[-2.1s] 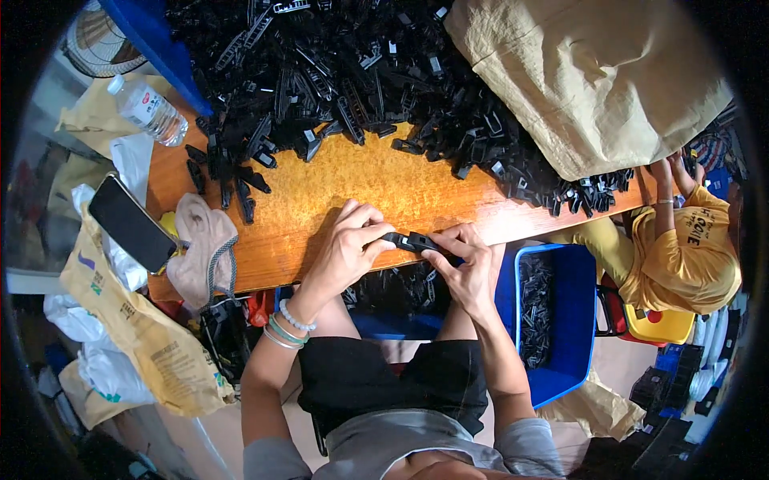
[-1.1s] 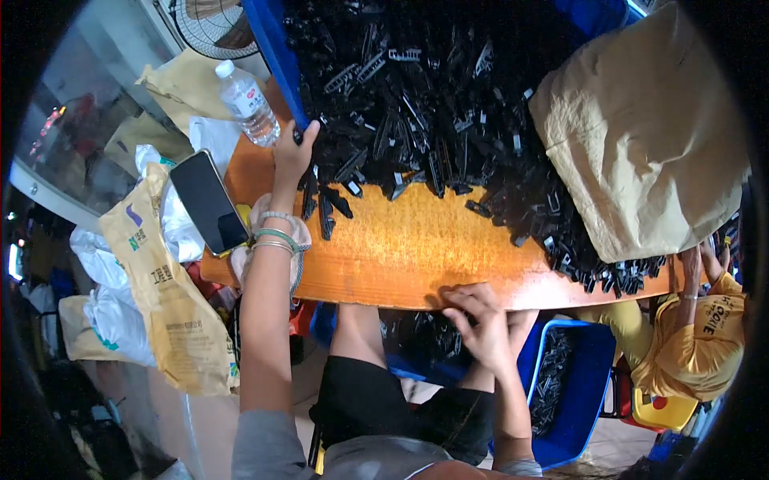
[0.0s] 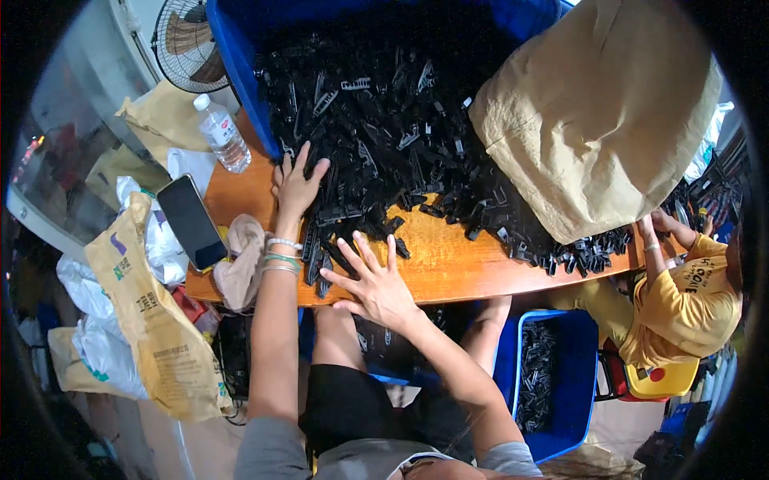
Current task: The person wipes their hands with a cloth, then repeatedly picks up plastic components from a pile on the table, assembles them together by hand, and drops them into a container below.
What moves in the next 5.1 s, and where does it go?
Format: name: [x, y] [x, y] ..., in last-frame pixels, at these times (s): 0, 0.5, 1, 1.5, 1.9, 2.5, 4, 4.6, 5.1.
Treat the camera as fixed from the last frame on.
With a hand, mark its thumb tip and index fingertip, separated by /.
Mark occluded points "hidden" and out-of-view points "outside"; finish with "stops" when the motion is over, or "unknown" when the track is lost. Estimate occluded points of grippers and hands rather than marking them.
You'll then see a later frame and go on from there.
long black plastic lever: hidden hidden hidden hidden hidden hidden hidden [426, 258] [438, 280]
small black plastic clip: hidden hidden hidden hidden hidden hidden hidden [511, 259] [464, 266]
left hand: [320, 164]/[300, 143] [320, 188]/[317, 174] [351, 244]/[336, 208] [232, 167]/[218, 163] [271, 180]/[262, 171] [270, 182]/[264, 180] [421, 291]/[423, 282] [438, 290]/[432, 285] [420, 285]/[423, 273]
right hand: [331, 308]/[317, 270] [331, 294]/[328, 258] [339, 302]/[355, 255] [363, 287]/[382, 246] [374, 281]/[392, 243] [369, 281]/[391, 243] [447, 296]/[444, 280] [514, 266]/[513, 259] [463, 274]/[469, 257]

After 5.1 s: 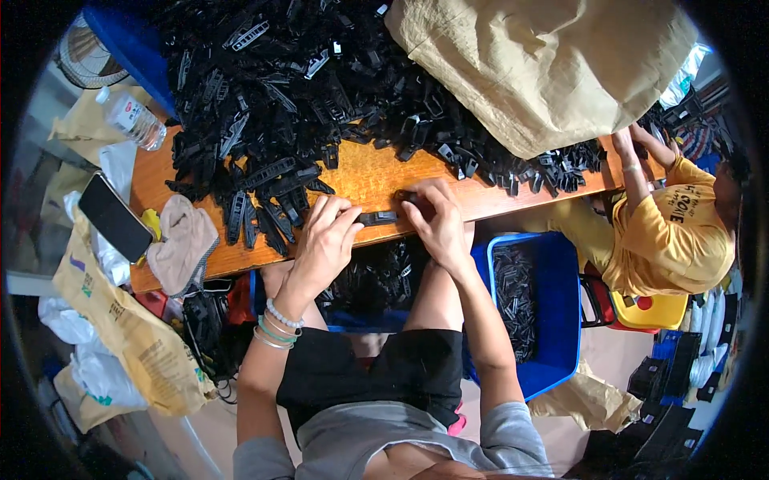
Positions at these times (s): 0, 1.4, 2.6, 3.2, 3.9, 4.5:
small black plastic clip: hidden hidden [397, 207] [384, 232] hidden hidden
long black plastic lever: hidden hidden hidden hidden [371, 209] [385, 216]
left hand: [356, 225]/[358, 211] outside [357, 231]/[355, 222] [366, 238]/[366, 225] [363, 219]/[357, 207] [368, 223]/[367, 211]
right hand: [407, 206]/[410, 186] [449, 175]/[456, 172] [399, 222]/[395, 198] [389, 247]/[384, 226] [444, 160]/[452, 147] [416, 214]/[418, 191]

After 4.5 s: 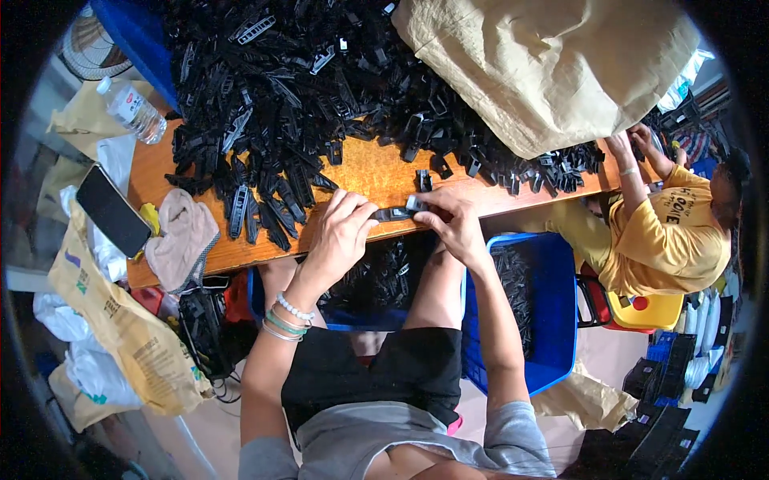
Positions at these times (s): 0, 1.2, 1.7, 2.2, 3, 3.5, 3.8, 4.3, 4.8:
long black plastic lever: hidden hidden [387, 209] [385, 210] [384, 249] hidden hidden hidden hidden
small black plastic clip: [423, 181] [423, 180] [413, 207] [397, 210] [402, 243] hidden hidden hidden hidden
long black plastic lever: hidden hidden hidden hidden hidden [370, 180] [388, 215] [384, 220] hidden
small black plastic clip: [441, 167] [441, 167] [441, 167] [441, 167] [441, 167] [438, 168] [435, 196] [399, 216] hidden
left hand: [373, 220]/[372, 208] [363, 144]/[368, 134] [375, 215]/[376, 198] [381, 218]/[381, 207] [357, 203]/[355, 192] [368, 184]/[368, 174] [371, 221]/[373, 207] [376, 225]/[378, 211] [304, 199]/[321, 177]
right hand: [421, 212]/[423, 190] [413, 183]/[428, 169] [415, 215]/[413, 199] [403, 219]/[399, 200] [411, 248]/[406, 229] [429, 176]/[439, 160] [436, 200]/[442, 183] [408, 228]/[404, 208] [493, 174]/[508, 164]

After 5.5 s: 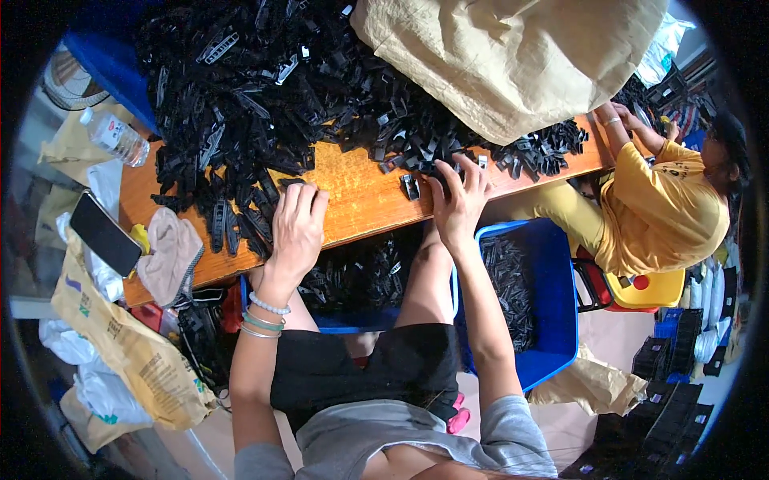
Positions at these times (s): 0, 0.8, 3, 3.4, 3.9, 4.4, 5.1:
long black plastic lever: [292, 184] [352, 223] hidden hidden hidden hidden hidden
long black plastic lever: hidden hidden hidden hidden [329, 202] [341, 210] [345, 220]
small black plastic clip: hidden [338, 155] [338, 155] [338, 155] [367, 197] [359, 200] [363, 216]
left hand: [316, 209]/[321, 190] [334, 225]/[333, 213] [281, 183]/[283, 170] [291, 167]/[295, 149] [340, 232]/[339, 222] [329, 221]/[329, 202] [292, 224]/[294, 192]
right hand: [433, 178]/[440, 159] [378, 225]/[380, 203] [372, 243]/[369, 226] [362, 181]/[359, 164] [372, 204]/[376, 185] [365, 213]/[369, 195] [368, 239]/[370, 222]

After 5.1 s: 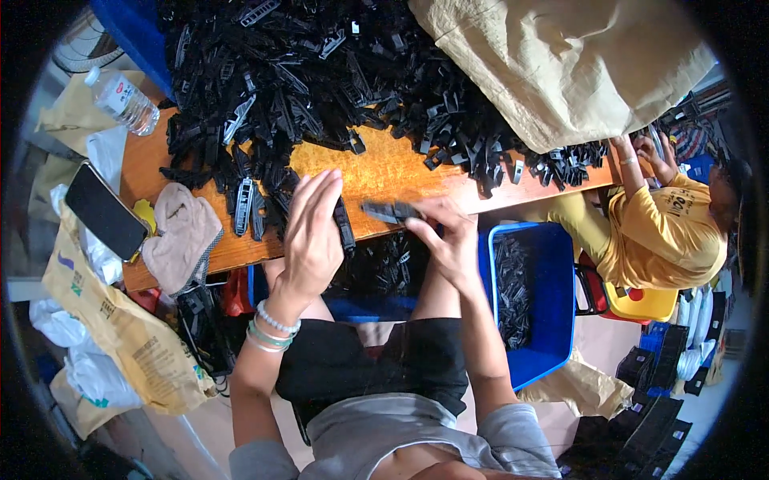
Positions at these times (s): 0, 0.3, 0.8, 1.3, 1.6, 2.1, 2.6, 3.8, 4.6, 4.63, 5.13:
long black plastic lever: [344, 224] [344, 224] [379, 214] [378, 209] [374, 208] hidden hidden hidden hidden hidden hidden
small black plastic clip: hidden hidden [423, 185] [395, 207] [396, 215] [395, 245] hidden hidden hidden hidden hidden
small black plastic clip: hidden hidden hidden hidden hidden hidden [488, 181] [417, 195] [336, 223] [336, 224] hidden
long black plastic lever: hidden hidden hidden hidden hidden hidden hidden hidden [304, 196] [304, 196] [316, 207]
left hand: [328, 211]/[337, 178] [319, 232]/[330, 209] [363, 212]/[366, 195] [364, 211]/[363, 191] [356, 212]/[361, 193] [388, 252]/[397, 237] [449, 461]/[501, 446] [287, 247]/[290, 223] [312, 234]/[312, 203] [312, 235]/[313, 201] [322, 220]/[322, 213]
right hand: [404, 233]/[407, 215] [450, 174]/[449, 160] [418, 190]/[417, 172] [393, 216]/[389, 200] [401, 225]/[407, 212] [397, 256]/[398, 235] [485, 185]/[492, 178] [416, 208]/[426, 189] [348, 236]/[349, 216] [345, 236]/[346, 217] [467, 168]/[460, 147]

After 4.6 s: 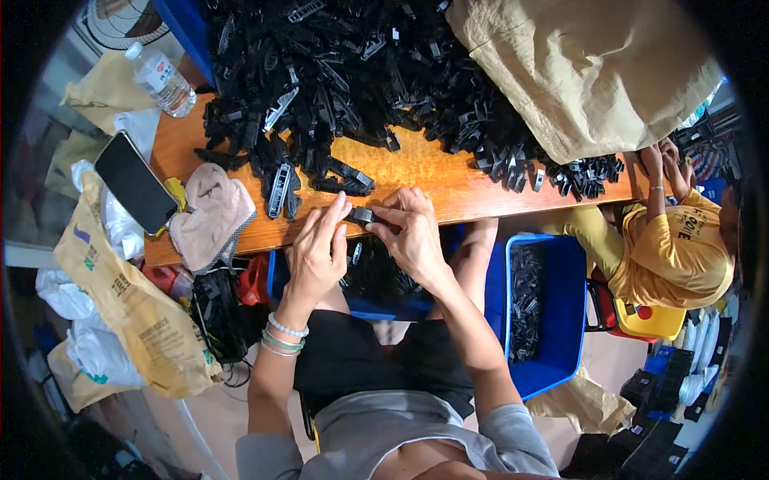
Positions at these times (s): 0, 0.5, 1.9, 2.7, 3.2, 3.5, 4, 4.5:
long black plastic lever: [336, 186] [346, 199] [386, 215] hidden hidden hidden hidden hidden
long black plastic lever: [350, 173] [350, 173] [350, 173] [378, 206] [376, 205] [378, 196] [376, 245] hidden
small black plastic clip: hidden hidden [452, 161] [446, 173] [400, 205] [402, 198] [393, 238] hidden
left hand: [341, 224]/[345, 192] [350, 212]/[351, 204] [374, 220]/[380, 199] [367, 213]/[359, 196] [366, 219]/[360, 204] [369, 218]/[362, 205] [376, 230]/[359, 206] [364, 201]/[353, 200]
right hand: [371, 229]/[373, 210] [489, 173]/[483, 153] [403, 225]/[401, 206] [439, 176]/[442, 162] [401, 215]/[395, 192] [404, 211]/[397, 194] [402, 235]/[390, 213] [405, 163]/[412, 152]

